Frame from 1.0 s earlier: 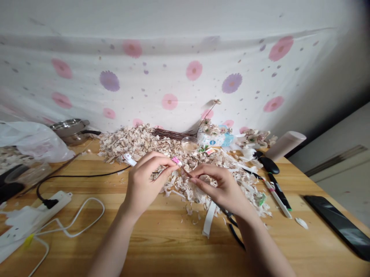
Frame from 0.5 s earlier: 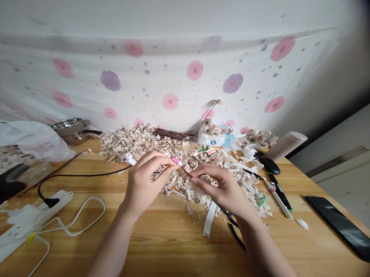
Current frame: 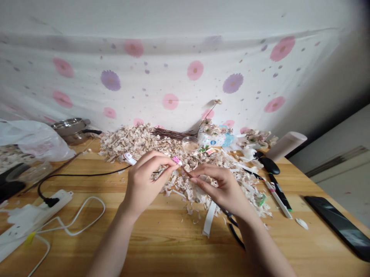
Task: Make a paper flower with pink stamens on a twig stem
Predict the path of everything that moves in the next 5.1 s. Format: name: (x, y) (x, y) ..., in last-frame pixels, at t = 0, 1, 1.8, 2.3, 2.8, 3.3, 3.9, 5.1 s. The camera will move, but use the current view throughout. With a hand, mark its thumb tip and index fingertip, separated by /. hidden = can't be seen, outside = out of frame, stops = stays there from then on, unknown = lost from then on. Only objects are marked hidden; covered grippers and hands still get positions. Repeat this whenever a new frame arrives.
twig stem with paper petals and pink tip: (187, 172) (188, 172) (200, 182) (193, 192) (193, 198) (184, 201) (183, 202) (186, 207)
left hand: (173, 165)/(175, 167) (175, 166)/(177, 167) (171, 163)/(180, 167) (181, 169)/(185, 180) (194, 199)/(191, 191) (187, 194)/(188, 198) (187, 194)/(187, 203) (192, 200)/(192, 208)
right hand: (193, 180)/(189, 180) (195, 179)/(189, 180) (202, 190)/(200, 188) (195, 196)/(191, 196) (195, 203)/(192, 201) (191, 201)/(188, 201) (265, 166)/(268, 163) (264, 163)/(264, 160)

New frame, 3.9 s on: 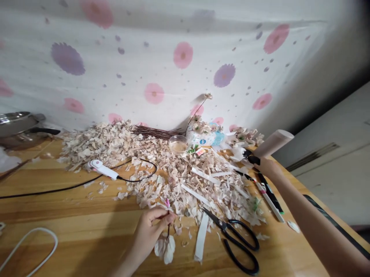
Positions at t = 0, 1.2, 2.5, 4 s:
twig stem with paper petals and pink tip: (168, 225) (172, 231) stops
black oval hinged case: (257, 160) (257, 162) (257, 162) (263, 164)
left hand: (174, 213)/(174, 224) (180, 220)/(180, 231) stops
right hand: (253, 165)/(255, 162) (252, 163)/(252, 160) (257, 166)/(257, 161) (266, 158)/(267, 155)

